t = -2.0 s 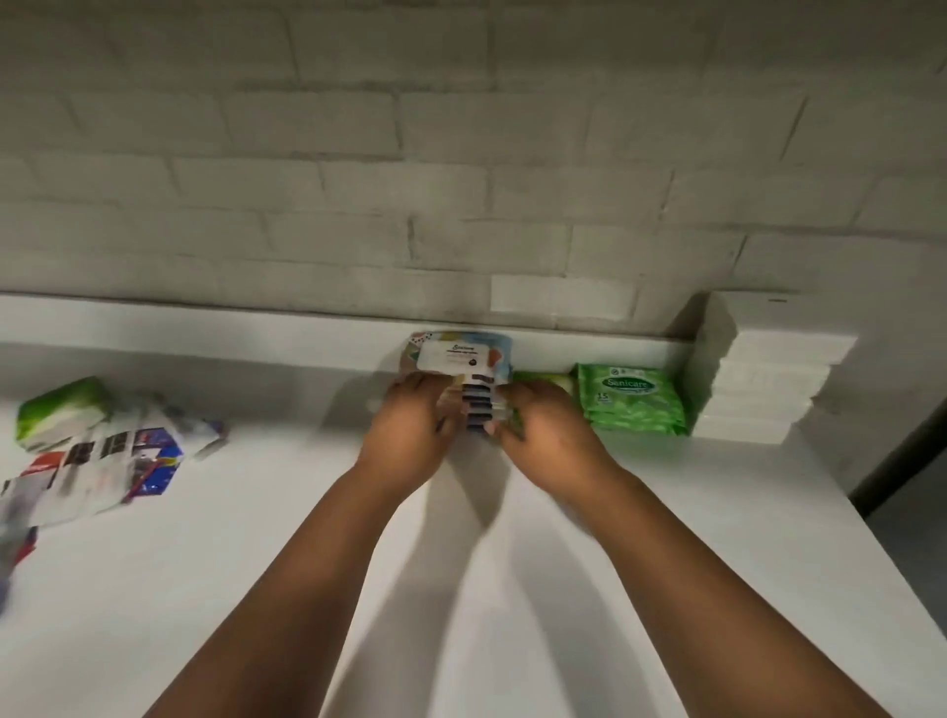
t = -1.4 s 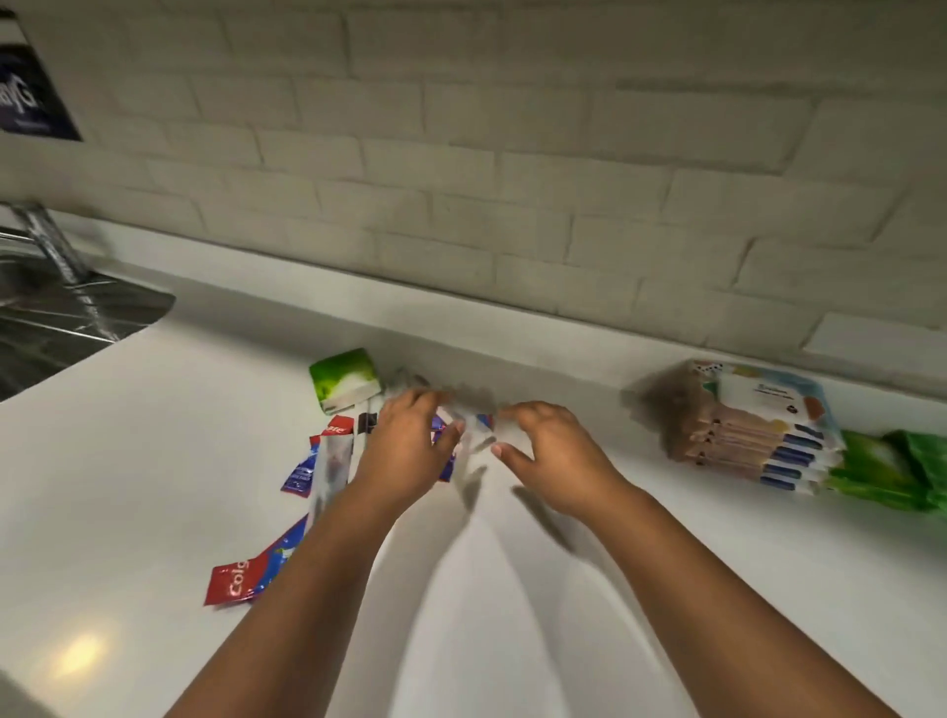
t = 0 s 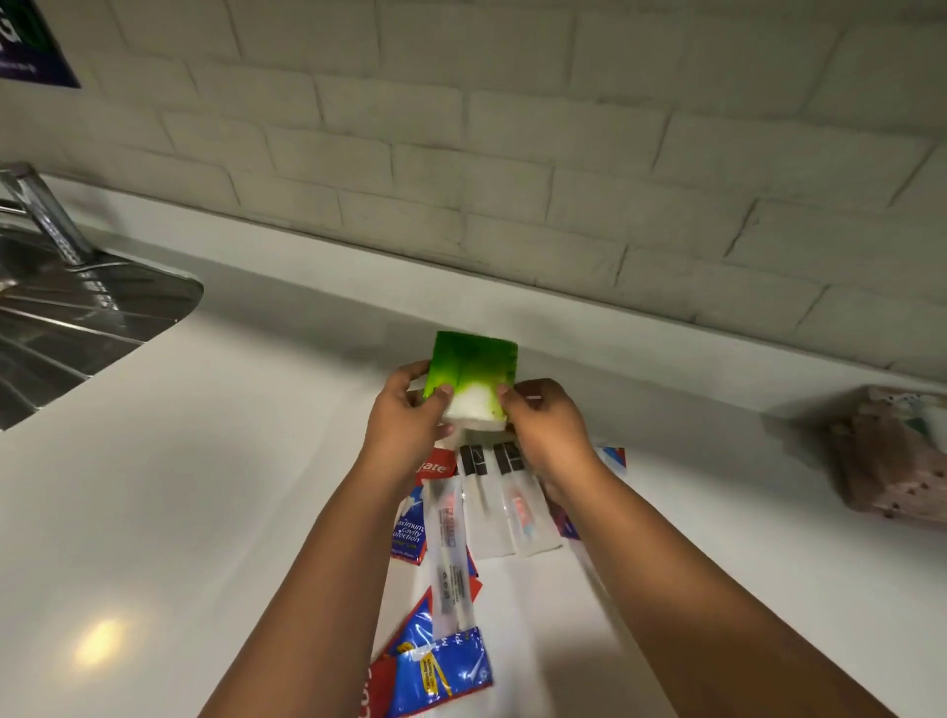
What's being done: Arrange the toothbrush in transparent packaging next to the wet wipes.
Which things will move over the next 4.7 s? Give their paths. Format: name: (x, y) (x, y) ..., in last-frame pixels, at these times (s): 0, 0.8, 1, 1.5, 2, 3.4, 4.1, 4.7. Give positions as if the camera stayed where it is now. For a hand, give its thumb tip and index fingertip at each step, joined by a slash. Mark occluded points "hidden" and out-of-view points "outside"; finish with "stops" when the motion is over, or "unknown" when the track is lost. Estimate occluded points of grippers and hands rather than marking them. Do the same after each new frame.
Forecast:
green and white tissue pack: (472, 379) (762, 485) (860, 526) outside outside outside outside outside
left hand: (448, 383)/(435, 359) (743, 507)/(698, 485) (840, 543)/(789, 514) outside outside outside outside outside
right hand: (499, 382)/(509, 390) (801, 494)/(782, 489) (913, 534)/(886, 529) outside outside outside outside outside

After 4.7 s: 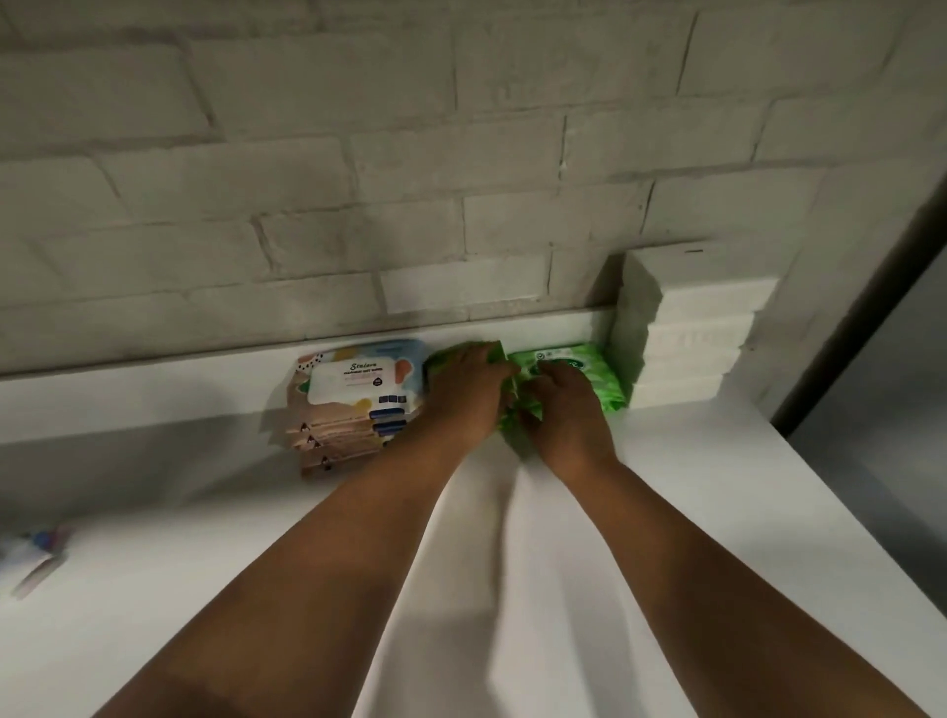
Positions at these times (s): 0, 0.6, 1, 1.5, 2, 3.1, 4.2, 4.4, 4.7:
toothbrush in clear wrapper: (18, 563) (18, 563) (18, 563) (18, 563) (18, 563) (18, 563) outside (53, 519) (114, 525)
left hand: (512, 396)/(516, 364) (505, 389)/(512, 372) (511, 390)/(503, 374) (511, 392)/(503, 372) (428, 425)/(420, 405) outside outside outside (11, 573)/(42, 564)
right hand: (523, 422)/(528, 402) (545, 393)/(543, 388) (549, 379)/(547, 373) (537, 383)/(542, 361) (458, 428)/(473, 399) outside outside/(8, 568) (51, 569)/(66, 570) (92, 576)/(118, 576)

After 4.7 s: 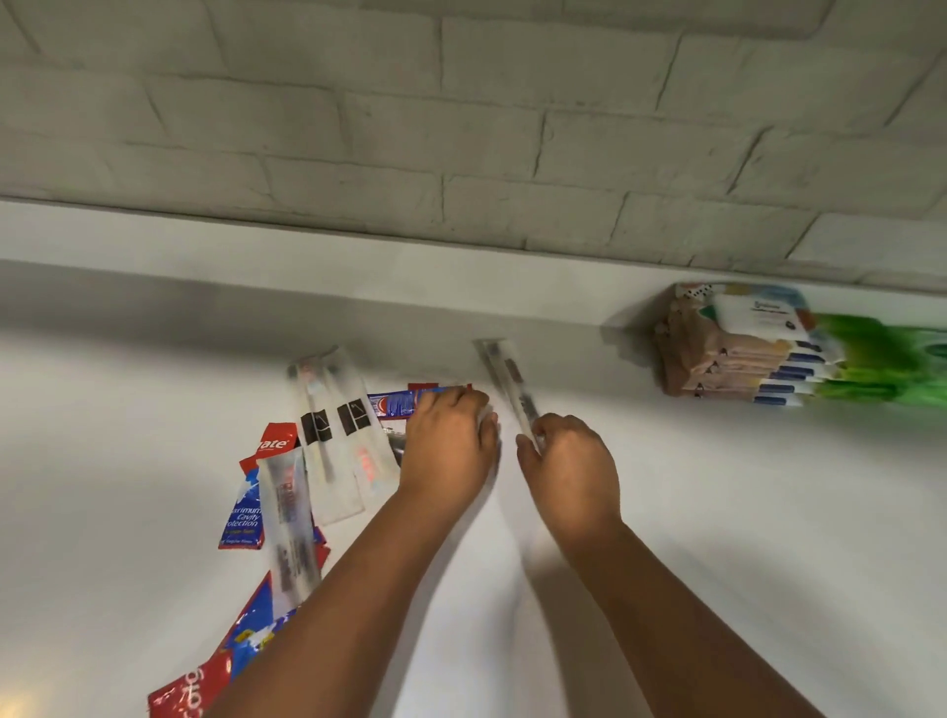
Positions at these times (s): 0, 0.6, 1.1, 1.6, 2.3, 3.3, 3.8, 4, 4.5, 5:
toothbrush in clear wrapper: (515, 397) (580, 414) (642, 395) (645, 384) hidden (648, 387) stops
wrapped toothbrush with black label: (357, 425) (357, 425) (357, 425) (357, 425) (357, 425) (360, 428) (473, 472) (526, 482) (595, 471) (615, 430)
left hand: (485, 416)/(482, 415) (597, 441)/(588, 410) (662, 414)/(640, 393) (653, 399)/(647, 374) (538, 413)/(511, 387) (338, 468)/(332, 443) (468, 484)/(459, 443) (526, 498)/(516, 458) (601, 487)/(597, 449) (627, 444)/(615, 409)
right hand: (527, 436)/(538, 442) (649, 444)/(665, 409) (725, 358)/(742, 314) (733, 346)/(741, 310) (596, 406)/(596, 359) (382, 450)/(391, 460) (509, 513)/(515, 527) (560, 519)/(564, 533) (632, 534)/(619, 522) (657, 437)/(651, 405)

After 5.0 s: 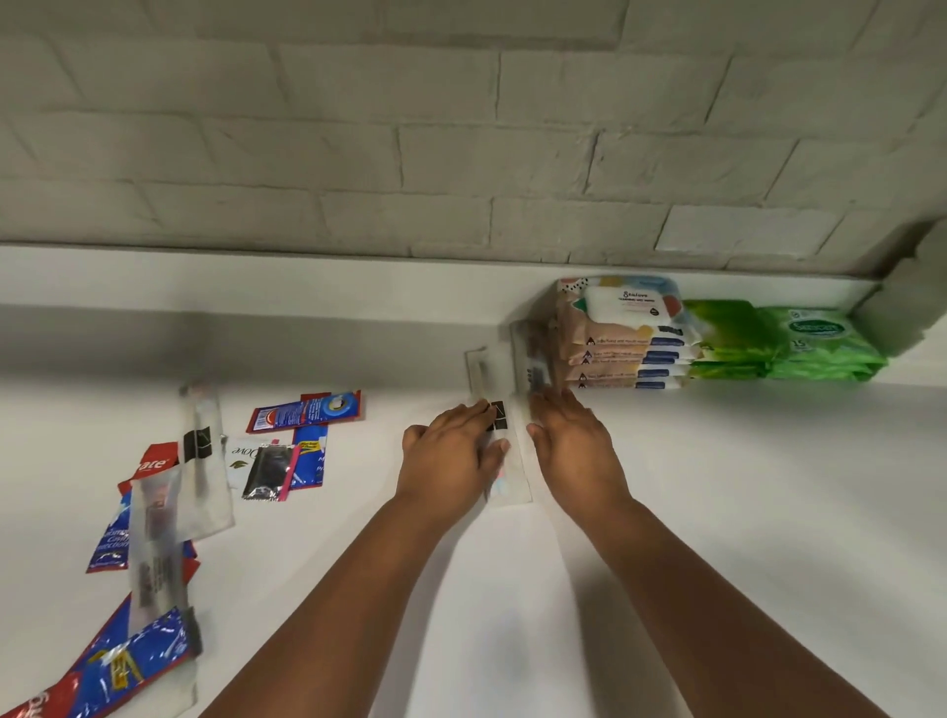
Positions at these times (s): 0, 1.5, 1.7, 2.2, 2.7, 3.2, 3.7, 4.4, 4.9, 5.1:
wrapped toothbrush with black label: (496, 423) (504, 384) stops
toothbrush in frosted clear wrapper: (157, 560) (157, 560) (157, 560) (157, 560) (154, 564) (189, 505) (400, 518) (445, 485) (448, 426) (455, 410)
left hand: (500, 435)/(494, 403) (478, 433)/(469, 406) (429, 492)/(421, 452) (145, 560)/(123, 509) (122, 557)/(116, 583) (165, 510)/(159, 519) (394, 524)/(392, 502) (457, 501)/(444, 454) (460, 436)/(452, 399) (467, 421)/(459, 386)
right hand: (537, 426)/(535, 397) (523, 436)/(519, 414) (467, 479)/(463, 456) (208, 596)/(208, 553) (168, 568)/(177, 585) (194, 553)/(196, 519) (402, 544)/(414, 515) (513, 455)/(523, 413) (514, 441)/(513, 398) (514, 441)/(512, 399)

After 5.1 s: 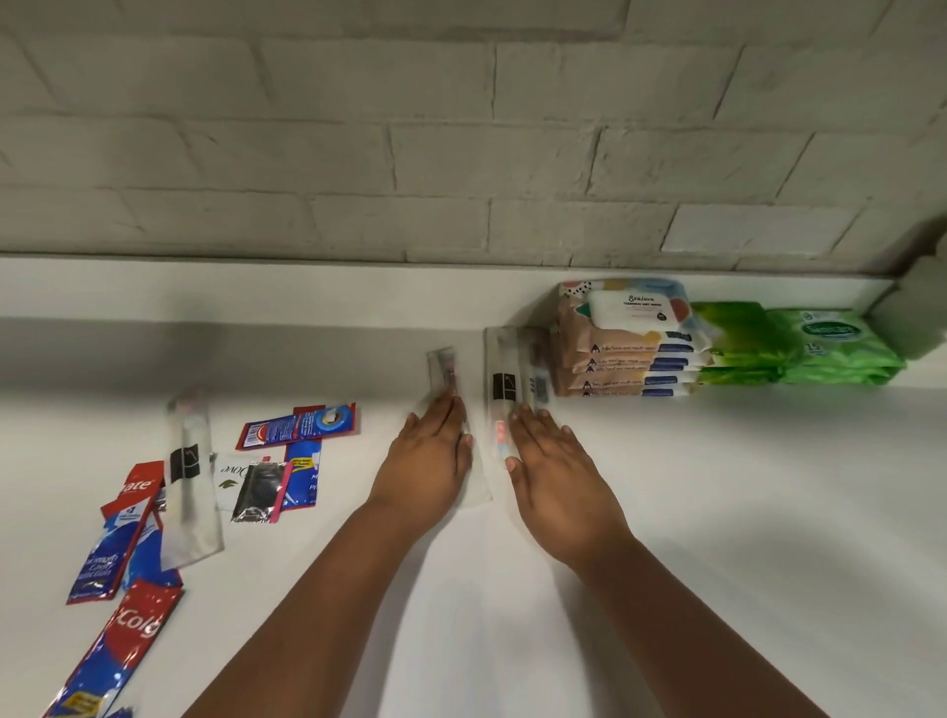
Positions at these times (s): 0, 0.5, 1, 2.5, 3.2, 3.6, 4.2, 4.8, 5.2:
toothbrush in frosted clear wrapper: (454, 422) (473, 397) (474, 393) stops
wrapped toothbrush with black label: (186, 472) (186, 472) (186, 472) (185, 462) (180, 476) (303, 478) (413, 479) (423, 458) (434, 422)
left hand: (467, 435)/(458, 396) (479, 411)/(473, 385) (480, 407)/(472, 388) (193, 503)/(181, 486) (161, 507)/(156, 530) (270, 551)/(255, 560) (415, 533)/(409, 522) (417, 481)/(419, 454) (429, 438)/(431, 409)
right hand: (516, 455)/(514, 409) (516, 454)/(515, 410) (518, 452)/(510, 410) (303, 577)/(305, 532) (222, 520)/(212, 532) (271, 502)/(267, 501) (469, 496)/(477, 476) (479, 443)/(481, 402) (479, 443)/(480, 399)

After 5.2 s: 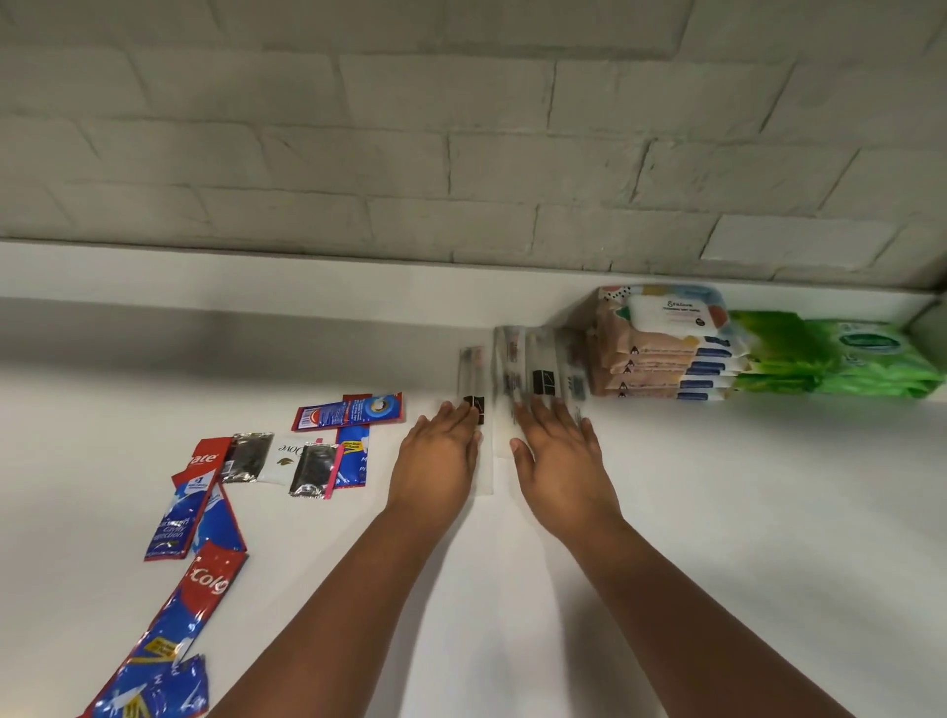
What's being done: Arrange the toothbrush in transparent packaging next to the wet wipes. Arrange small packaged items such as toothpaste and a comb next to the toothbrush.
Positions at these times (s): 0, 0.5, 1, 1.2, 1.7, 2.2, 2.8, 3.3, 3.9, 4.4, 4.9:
wrapped toothbrush with black label: (473, 416) (485, 393) (486, 386) stops
red and blue Colgate sachet: (155, 696) (155, 696) (155, 696) (155, 696) (155, 696) (155, 696) (192, 667) (193, 698) (382, 602) (400, 599) (382, 598)
left hand: (472, 429)/(473, 402) (480, 410)/(480, 396) (478, 406)/(482, 383) (478, 406)/(480, 386) (489, 403)/(486, 386) (439, 463)/(436, 435) (152, 682)/(149, 632) outside (333, 577)/(327, 559) (345, 571)/(356, 545) (185, 649)/(150, 635)
right hand: (521, 436)/(521, 395) (521, 438)/(520, 396) (521, 437)/(522, 396) (521, 437)/(521, 397) (521, 436)/(525, 395) (491, 470)/(488, 441) (184, 678)/(200, 627) outside/(184, 710) (335, 682)/(368, 610) (356, 672)/(369, 619) (297, 676)/(315, 620)

